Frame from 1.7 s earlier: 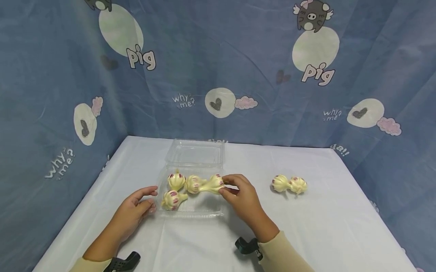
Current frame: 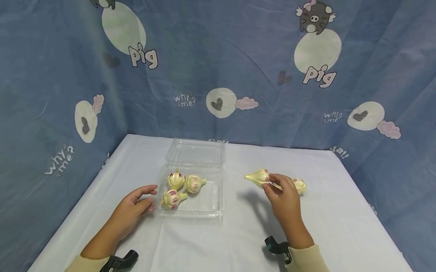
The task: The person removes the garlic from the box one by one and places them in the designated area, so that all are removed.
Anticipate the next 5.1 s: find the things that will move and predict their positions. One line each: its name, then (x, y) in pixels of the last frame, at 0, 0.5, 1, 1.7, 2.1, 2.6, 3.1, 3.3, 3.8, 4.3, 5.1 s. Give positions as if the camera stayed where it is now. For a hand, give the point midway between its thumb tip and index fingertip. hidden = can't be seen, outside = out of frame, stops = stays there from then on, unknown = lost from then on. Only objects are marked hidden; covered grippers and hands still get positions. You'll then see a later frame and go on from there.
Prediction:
purple-streaked garlic bulb: (261, 178) (275, 175) (290, 175) (310, 175) (317, 178) (320, 183) (315, 188) stops
right hand: (256, 180) (270, 179) (285, 179) (304, 179) (312, 181) (315, 184) (312, 189) (311, 189) unknown

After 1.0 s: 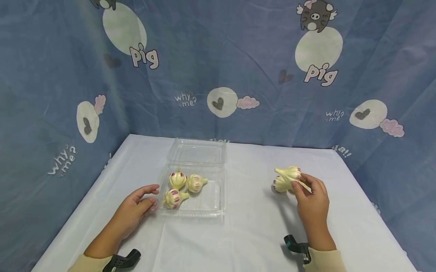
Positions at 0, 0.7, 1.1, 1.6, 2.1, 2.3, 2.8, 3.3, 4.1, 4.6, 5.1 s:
purple-streaked garlic bulb: (292, 174) (312, 174) (319, 177) (322, 182) (317, 187) stops
right hand: (287, 178) (306, 178) (314, 180) (317, 183) (314, 188) (314, 188) unknown

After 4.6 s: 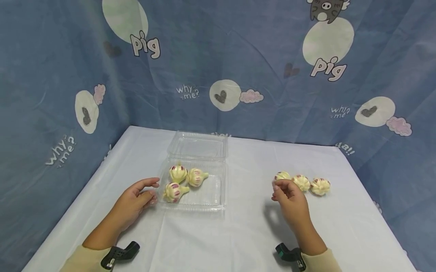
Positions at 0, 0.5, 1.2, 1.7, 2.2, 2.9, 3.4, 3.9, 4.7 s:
right hand: (264, 184) (234, 191) (207, 187) (182, 189) (169, 192) (163, 191) (163, 191) (164, 190) (166, 187)

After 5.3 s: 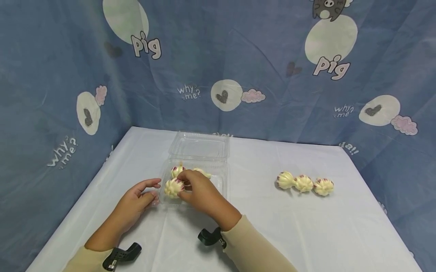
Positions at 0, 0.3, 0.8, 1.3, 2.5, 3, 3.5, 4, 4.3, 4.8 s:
purple-streaked garlic bulb: (174, 188) (176, 188) (180, 189) (190, 187) (214, 181) (224, 180) (235, 183) (248, 187) (253, 190) (262, 195)
right hand: (169, 186) (171, 186) (177, 188) (187, 187) (210, 182) (220, 182) (232, 185) (243, 190) (249, 191) (257, 195)

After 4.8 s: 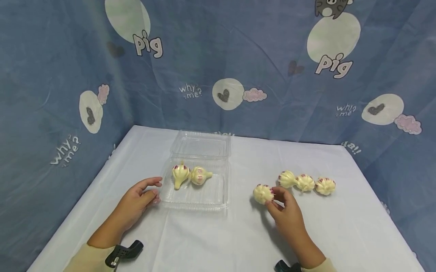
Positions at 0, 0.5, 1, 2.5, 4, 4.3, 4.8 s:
purple-streaked garlic bulb: (263, 194) (273, 197) (282, 199) (294, 201) stops
right hand: (258, 194) (269, 196) (277, 198) (289, 196) (252, 202) (243, 200) (234, 194)

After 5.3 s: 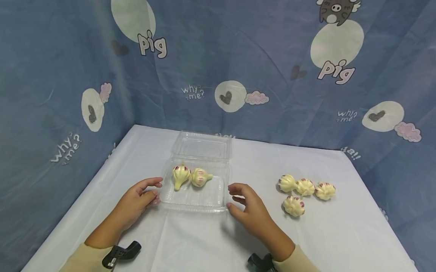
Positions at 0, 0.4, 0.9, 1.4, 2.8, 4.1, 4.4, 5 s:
right hand: (219, 195) (213, 190) (205, 184) (196, 180) (189, 174) stops

